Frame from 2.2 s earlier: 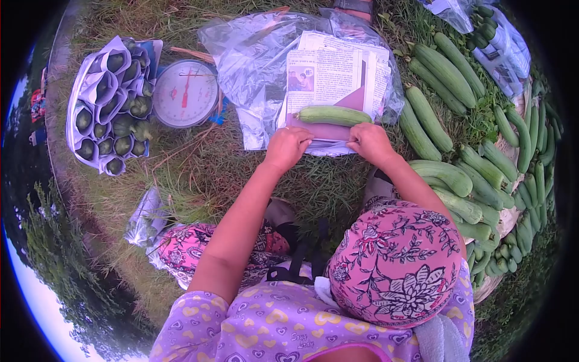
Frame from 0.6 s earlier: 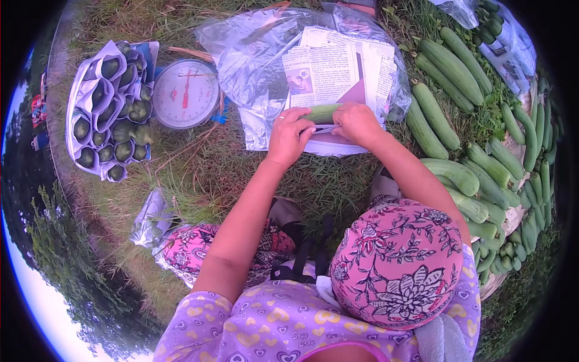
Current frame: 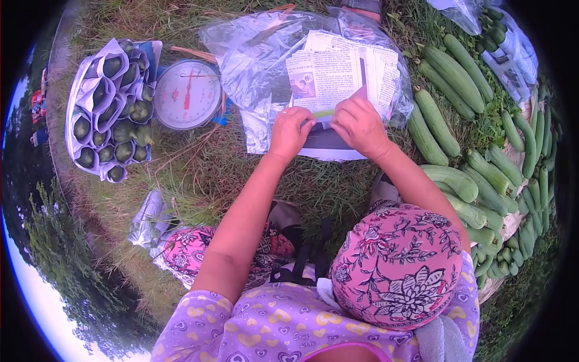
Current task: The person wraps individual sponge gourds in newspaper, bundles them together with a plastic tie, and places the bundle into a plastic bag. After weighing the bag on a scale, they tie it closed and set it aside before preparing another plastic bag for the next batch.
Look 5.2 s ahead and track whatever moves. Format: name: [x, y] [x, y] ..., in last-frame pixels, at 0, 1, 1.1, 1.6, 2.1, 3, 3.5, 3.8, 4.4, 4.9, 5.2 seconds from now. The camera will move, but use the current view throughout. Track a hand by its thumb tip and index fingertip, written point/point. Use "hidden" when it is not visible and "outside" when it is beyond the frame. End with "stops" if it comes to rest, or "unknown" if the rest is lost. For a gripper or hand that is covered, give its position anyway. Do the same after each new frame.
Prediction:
newspaper sheet wrapping a gourd: [326, 89] [263, 125] [231, 133] [116, 243] [103, 237] [93, 198] [99, 186] [106, 169] [106, 180] [90, 173] [88, 173]
clear plastic bag of wrapped gourds: [112, 109] [112, 109] [112, 109] [112, 109] [103, 110] [111, 101] [103, 117] stops
left hand: [312, 123]/[310, 121] [219, 108]/[234, 88] [178, 126]/[190, 94] [77, 242]/[81, 224] [100, 188]/[92, 187] [96, 173]/[97, 169] [95, 190]/[93, 190] [99, 190]/[94, 191] [100, 191]/[95, 194] [104, 191]/[98, 191] [102, 187]/[95, 187]
right hand: [336, 126]/[340, 121] [258, 77]/[251, 36] [218, 95]/[223, 63] [152, 282]/[84, 254] [118, 267]/[86, 230] [105, 209]/[86, 209] [109, 199]/[85, 191] [106, 195]/[98, 160] [119, 199]/[122, 188] [95, 188]/[99, 175] [97, 191]/[100, 169]

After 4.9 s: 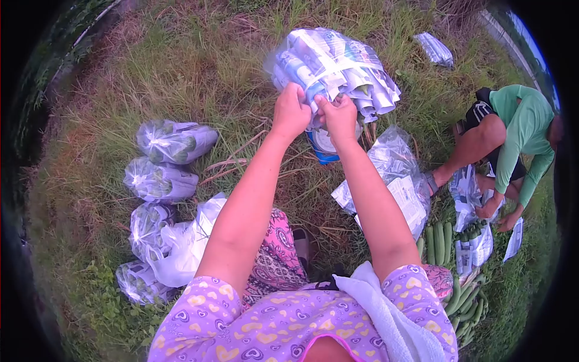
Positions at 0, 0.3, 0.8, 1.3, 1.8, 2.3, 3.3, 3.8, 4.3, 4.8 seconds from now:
clear plastic bag of wrapped gourds: [331, 76] [333, 76] [333, 83] [333, 83] [333, 83] [334, 85] [358, 164] [353, 246] [350, 251] [355, 250]
left hand: [302, 104]/[299, 95] [309, 102]/[301, 90] [303, 107]/[294, 97] [302, 105]/[294, 98] [303, 105]/[294, 96] [301, 102]/[294, 98] [311, 118]/[302, 126] [330, 230]/[324, 225] [329, 237]/[321, 232] [331, 227]/[328, 226]
right hand: [316, 97]/[325, 99] [316, 101]/[329, 100] [421, 117]/[415, 113] [386, 82]/[381, 76] [385, 79]/[379, 69] [382, 78]/[378, 71] [421, 162]/[422, 171] [393, 241]/[391, 242] [389, 252]/[389, 252] [395, 250]/[392, 251]

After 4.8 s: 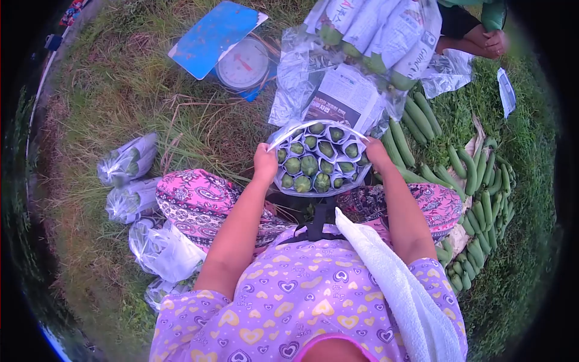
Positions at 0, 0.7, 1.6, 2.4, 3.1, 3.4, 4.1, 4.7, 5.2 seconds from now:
left hand: [273, 148]/[272, 149] [271, 147]/[272, 147] [280, 136]/[278, 134] [284, 137]/[282, 135] [283, 135]/[283, 127] [284, 134]/[286, 125] [323, 119]/[324, 102] [331, 119]/[328, 116] [332, 119]/[328, 118]
right hand: [361, 140]/[359, 143] [380, 149]/[379, 155] [367, 139]/[371, 142] [379, 136]/[383, 132] [341, 143]/[341, 133] [342, 142]/[342, 136] [337, 182]/[329, 185] [343, 184]/[339, 187] [340, 186]/[337, 184]

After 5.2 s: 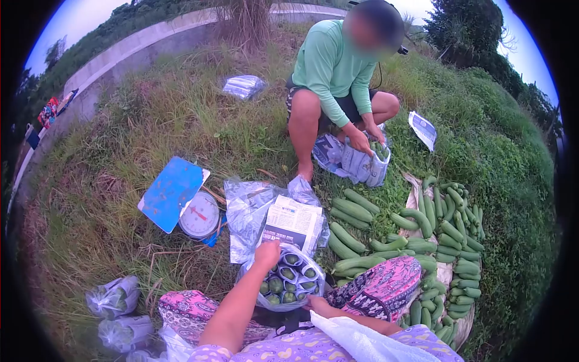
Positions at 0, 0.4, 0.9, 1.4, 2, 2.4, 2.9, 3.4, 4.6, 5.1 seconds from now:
clear plastic bag of wrapped gourds: [286, 279] [285, 281] [268, 275] [263, 269] [261, 269] [264, 268] [266, 268] [265, 266] [269, 276] [269, 277]
left hand: [279, 247]/[277, 247] [271, 252]/[269, 251] [240, 277]/[242, 282] [236, 274]/[238, 278] [237, 274]/[242, 279] [239, 270]/[243, 278] [240, 271]/[245, 278] [251, 270]/[251, 269] [235, 278]/[239, 285] [209, 276]/[215, 281]
right hand: [307, 294]/[304, 294] [308, 283]/[305, 283] [280, 255]/[279, 255] [276, 244]/[280, 244] [283, 248]/[287, 261] [277, 249]/[278, 257] [256, 258]/[254, 247] [247, 249]/[247, 243] [289, 254]/[290, 253] [308, 237]/[308, 234]

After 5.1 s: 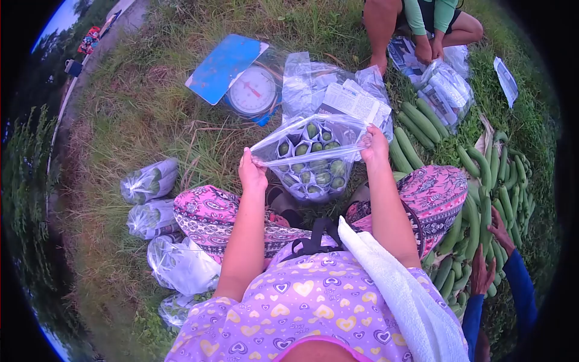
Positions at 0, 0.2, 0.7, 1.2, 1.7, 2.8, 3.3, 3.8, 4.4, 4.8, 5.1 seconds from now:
clear plastic bag of wrapped gourds: [312, 161] [311, 161] [313, 157] [319, 155] [304, 159] stops
left hand: [245, 148]/[250, 155] [241, 152]/[247, 158] [265, 142]/[257, 139] [285, 134]/[290, 139] [310, 156]/[306, 157] [293, 132]/[300, 132] [298, 132]/[302, 137] [294, 134]/[297, 140] [303, 147]/[302, 149] [303, 148]/[302, 148] [308, 147]/[304, 146]
right hand: [368, 127]/[368, 124] [370, 129]/[371, 125] [369, 134]/[370, 129] [360, 142]/[355, 144] [331, 121]/[329, 128] [304, 140]/[303, 136] [302, 138]/[303, 136] [315, 150]/[318, 121] [314, 130]/[313, 139] [305, 145]/[314, 145] [309, 144]/[313, 142]

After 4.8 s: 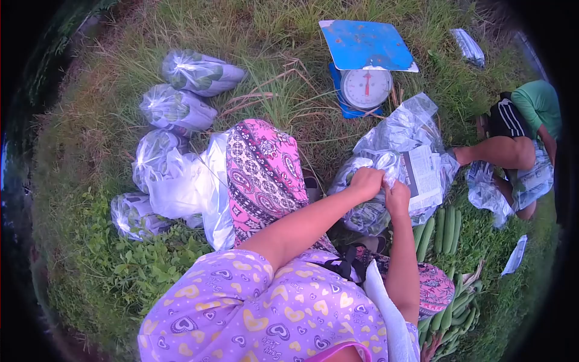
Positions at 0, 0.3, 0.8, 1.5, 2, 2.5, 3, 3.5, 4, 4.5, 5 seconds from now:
clear plastic bag of wrapped gourds: [367, 193] [371, 192] [366, 193] [364, 194] [376, 196] [377, 194] [376, 192] [379, 191] [382, 194] [379, 188] [376, 195]
left hand: [381, 182]/[378, 180] [389, 188]/[381, 179] [389, 170]/[382, 177] [391, 171]/[384, 175] [386, 187]/[387, 181] [385, 181]/[383, 173] [386, 190]/[379, 189] [392, 197]/[387, 198] [394, 196]/[382, 203] [383, 200]/[371, 204] [370, 206]/[359, 213]
right hand: [384, 181]/[388, 186] [388, 184]/[391, 184] [390, 174]/[393, 165] [382, 192]/[393, 171] [388, 189]/[386, 188] [391, 172]/[392, 175] [394, 167]/[397, 170] [399, 165]/[396, 171] [391, 180]/[402, 192] [387, 161]/[397, 169] [387, 162]/[391, 170]

